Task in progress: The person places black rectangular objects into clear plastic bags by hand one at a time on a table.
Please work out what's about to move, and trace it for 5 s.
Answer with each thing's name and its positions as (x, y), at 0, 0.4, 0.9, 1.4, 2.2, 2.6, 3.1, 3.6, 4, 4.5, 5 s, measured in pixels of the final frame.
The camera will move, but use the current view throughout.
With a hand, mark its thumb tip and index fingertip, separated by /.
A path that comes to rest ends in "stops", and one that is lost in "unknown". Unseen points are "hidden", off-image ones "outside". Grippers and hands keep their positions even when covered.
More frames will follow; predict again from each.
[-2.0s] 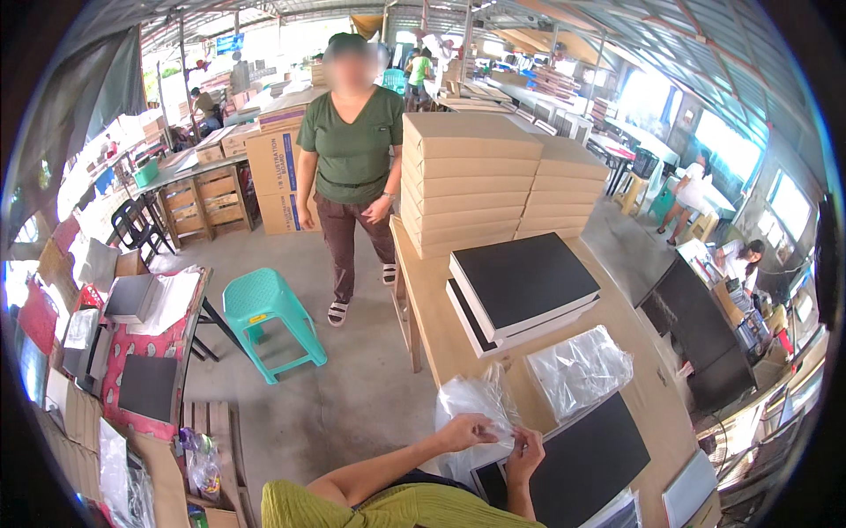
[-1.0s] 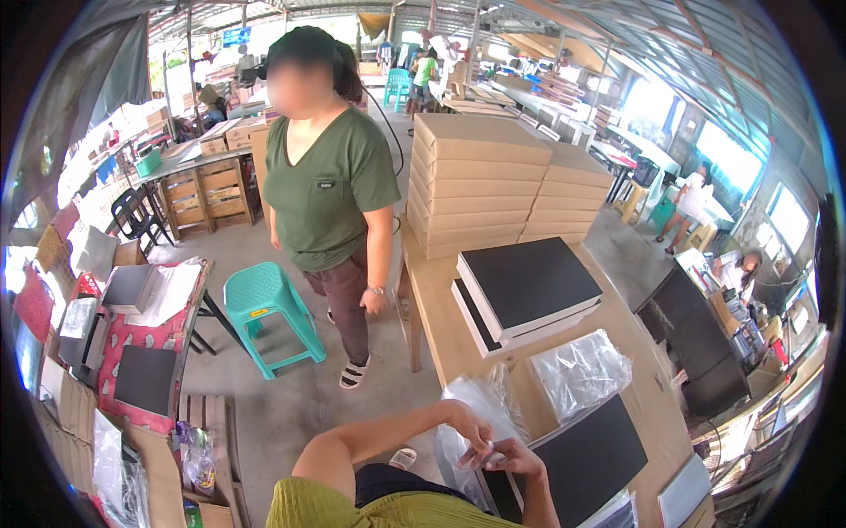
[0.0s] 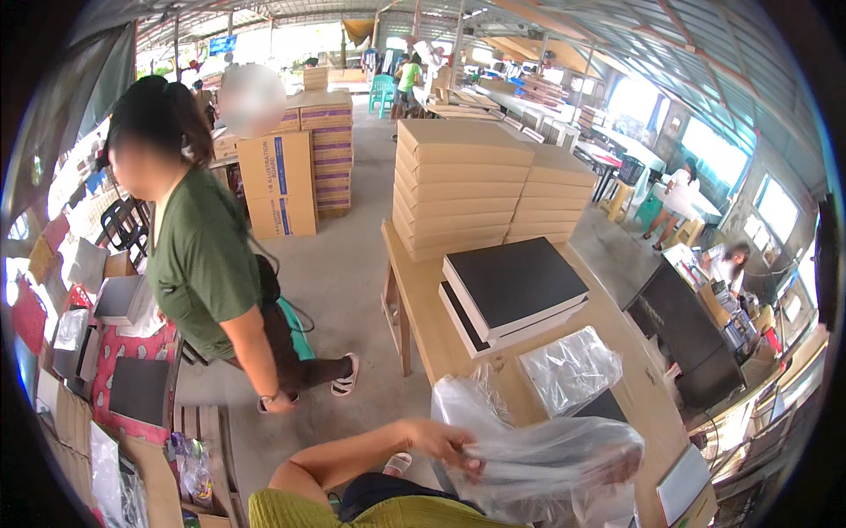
clear plastic bag: (555, 469) (548, 486) (535, 471) (519, 503) (531, 523) (600, 502) (657, 450) (666, 441) (656, 426) (562, 447) (530, 429)
black and white rectangular sheet: (571, 451) (571, 451) (571, 451) (571, 451) (577, 478) (602, 502) (643, 454) (649, 450) (625, 452) (536, 479) (504, 464)
left hand: (479, 462)/(486, 457) (483, 457)/(484, 465) (491, 406)/(497, 426) (511, 452)/(507, 442) (518, 473)/(537, 456) (597, 433)/(620, 421) (607, 406)/(604, 402) (661, 365)/(652, 362) (586, 440)/(592, 405) (497, 479)/(516, 425) (474, 431)/(480, 419)
right hand: (560, 487)/(555, 472) (594, 485)/(590, 478) outside/(590, 512) outside outside outside (676, 507)/(659, 516) (698, 496)/(682, 499) (641, 502)/(648, 496) (559, 506)/(595, 485) (550, 488)/(570, 468)

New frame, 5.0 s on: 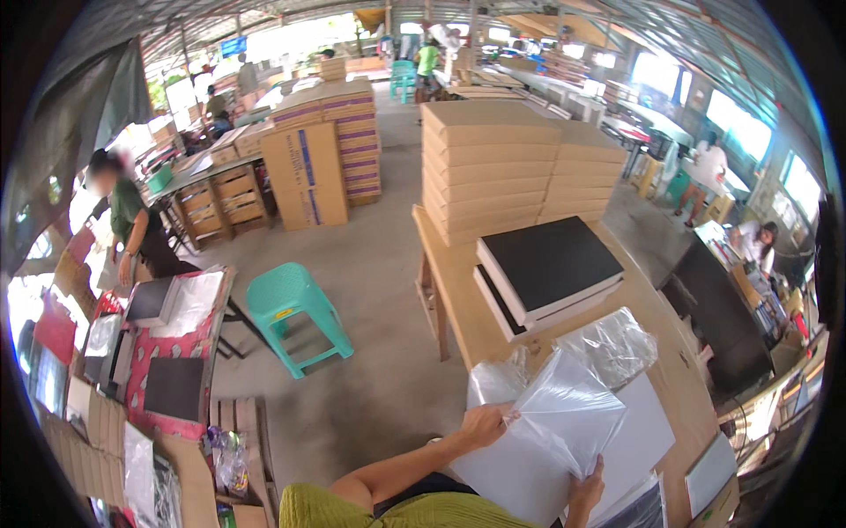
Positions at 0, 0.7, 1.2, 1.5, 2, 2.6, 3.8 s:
clear plastic bag: (566, 416) (459, 422) (441, 423) (458, 427) (478, 422) (594, 418) outside
black and white rectangular sheet: (539, 451) (459, 430) (444, 427) (459, 431) (478, 422) (598, 418) outside
left hand: (510, 418)/(516, 405) (405, 433)/(410, 414) (377, 471)/(384, 439) (390, 477)/(404, 453) (415, 471)/(425, 454) (524, 498)/(533, 506) (497, 398)/(501, 384)
right hand: (583, 476)/(604, 456) (528, 461)/(527, 436) (519, 461)/(513, 442) (530, 474)/(524, 458) (551, 492)/(544, 476) (614, 498)/(608, 482) (615, 526)/(625, 516)

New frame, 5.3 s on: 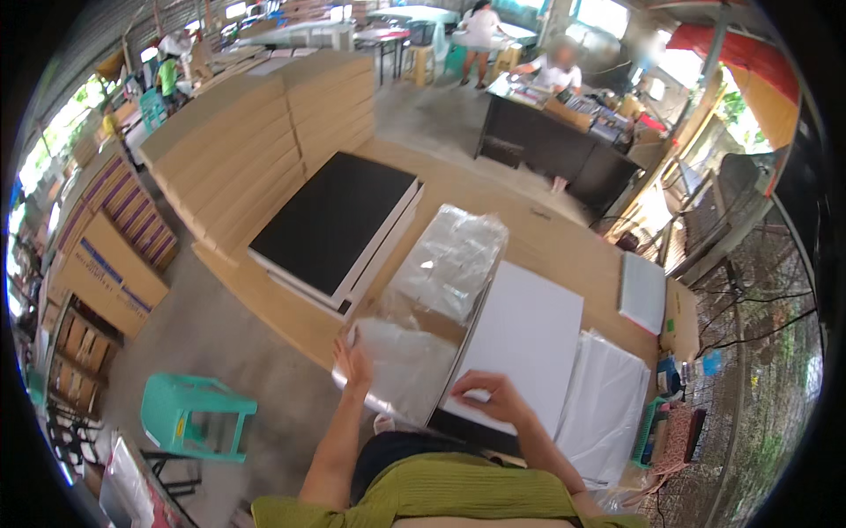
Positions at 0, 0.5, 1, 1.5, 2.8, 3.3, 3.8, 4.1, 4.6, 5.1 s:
clear plastic bag: (399, 367) (400, 381) (402, 388) (389, 392) (486, 419) (513, 431) (529, 434) (567, 436) (597, 341) (568, 341)
black and white rectangular sheet: (518, 346) (518, 346) (518, 346) (518, 346) (518, 346) (518, 346) (533, 367) (566, 425) (575, 344) (544, 388)
left hand: (367, 341)/(365, 334) (372, 357)/(368, 351) (398, 355)/(384, 335) (424, 417)/(423, 424) (388, 373)/(412, 394) (457, 400)/(447, 382) (464, 417)/(471, 383) (508, 419)/(535, 372) (498, 329)/(482, 328) (491, 387)/(473, 338)
right hand: (455, 400)/(450, 395) (427, 360)/(426, 349) (423, 342)/(422, 338) (431, 407)/(423, 405) (602, 424)/(584, 416) (560, 426)/(565, 416) (568, 440)/(575, 425) (651, 425)/(651, 408) (665, 351)/(654, 343) (607, 409)/(628, 379)

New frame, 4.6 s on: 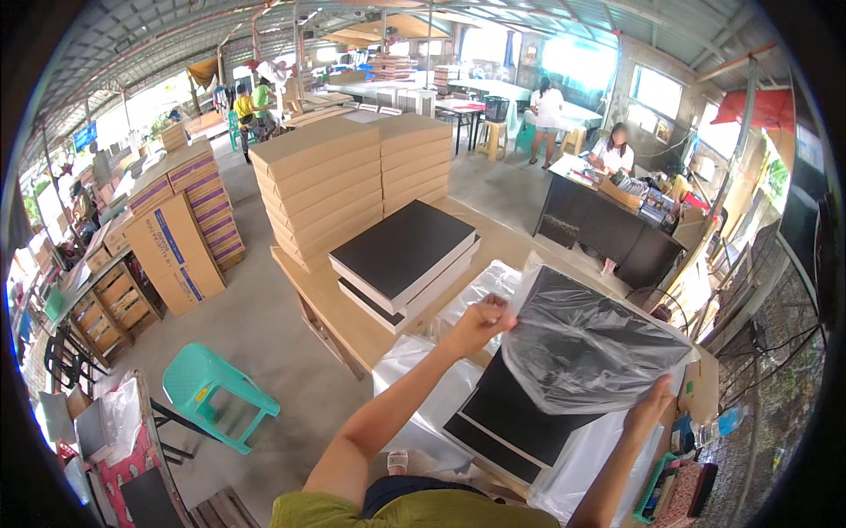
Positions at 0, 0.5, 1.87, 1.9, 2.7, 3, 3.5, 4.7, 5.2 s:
clear plastic bag: (592, 343) (560, 340) (592, 410) (603, 416) (602, 443) (575, 411) stops
black and white rectangular sheet: (579, 356) (542, 389) (592, 411) (603, 417) (601, 442) (575, 411) stops
left hand: (515, 326)/(503, 327) (504, 387)/(496, 342) (509, 486)/(533, 452) (524, 491)/(547, 453) (420, 382)/(417, 374) (406, 353)/(401, 351) (408, 353)/(407, 348) (427, 375)/(420, 341) (455, 351)/(450, 344)
right hand: (664, 376)/(656, 374) (603, 416)/(624, 391) (607, 507)/(606, 493) (616, 510)/(615, 497) (614, 454)/(618, 445) (508, 389)/(506, 376) (460, 386)/(456, 375) (464, 342)/(466, 340) (457, 357)/(462, 350)

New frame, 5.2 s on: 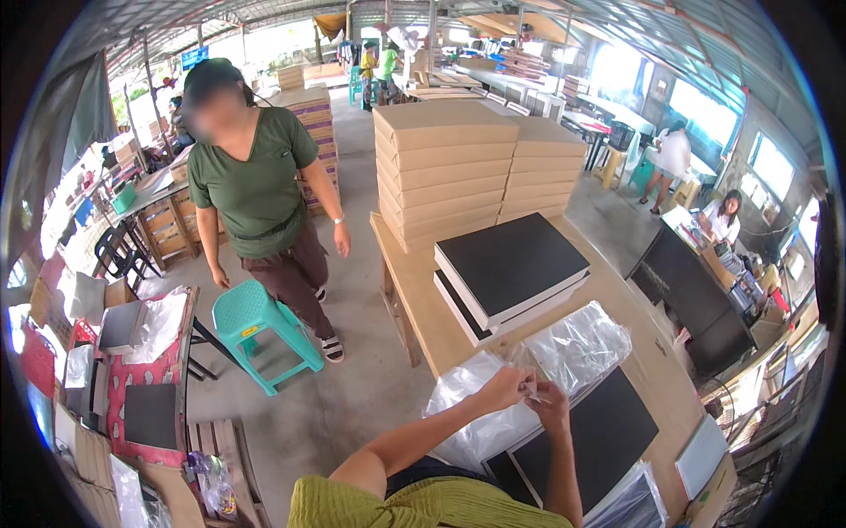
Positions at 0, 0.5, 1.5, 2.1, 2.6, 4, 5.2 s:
clear plastic bag: (482, 409) (484, 408) (508, 432) (515, 453) (542, 488) (648, 458) (590, 417)
black and white rectangular sheet: (592, 438) (592, 438) (592, 438) (592, 438) (592, 438) (641, 463) (551, 465)
left hand: (532, 391)/(530, 382) (536, 398)/(529, 382) (437, 373)/(473, 381) (456, 376)/(501, 368) (509, 456)/(513, 443) (616, 409)/(634, 372) (549, 418)/(545, 403)
right hand: (530, 395)/(537, 390) (553, 399)/(554, 395) (574, 421)/(561, 420) (581, 516)/(560, 493) (589, 522)/(587, 526) (693, 508)/(691, 512) (579, 478)/(642, 442)

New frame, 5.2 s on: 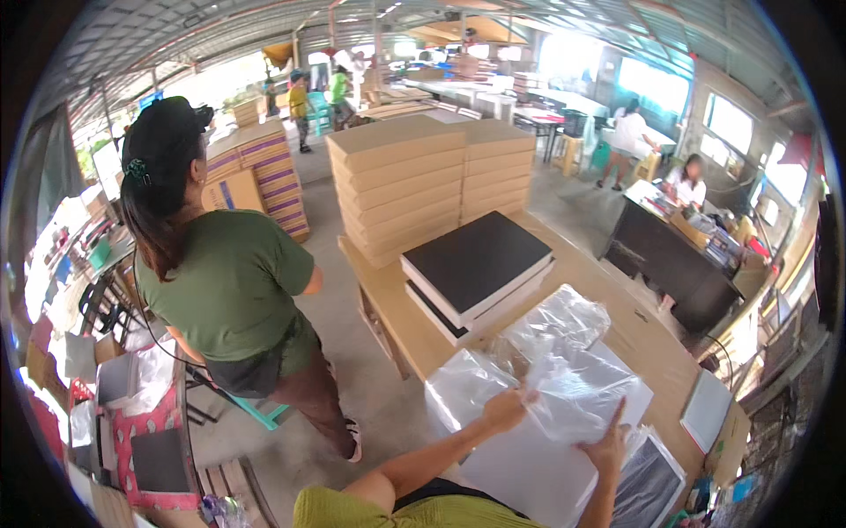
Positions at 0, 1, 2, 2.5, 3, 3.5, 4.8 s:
clear plastic bag: (575, 389) (557, 440) (624, 494) hidden hidden hidden hidden
black and white rectangular sheet: (549, 442) (558, 441) (624, 494) hidden hidden hidden hidden
left hand: (532, 397)/(527, 385) (449, 469)/(472, 457) (498, 423)/(499, 419) (458, 369)/(458, 364) (497, 376)/(486, 368) (500, 371)/(492, 361) (498, 357)/(504, 380)
right hand: (578, 449)/(632, 401) outside/(556, 511) (629, 527)/(632, 519) (568, 415)/(565, 405) (500, 380)/(504, 366) (523, 361)/(522, 362) (526, 362)/(524, 364)

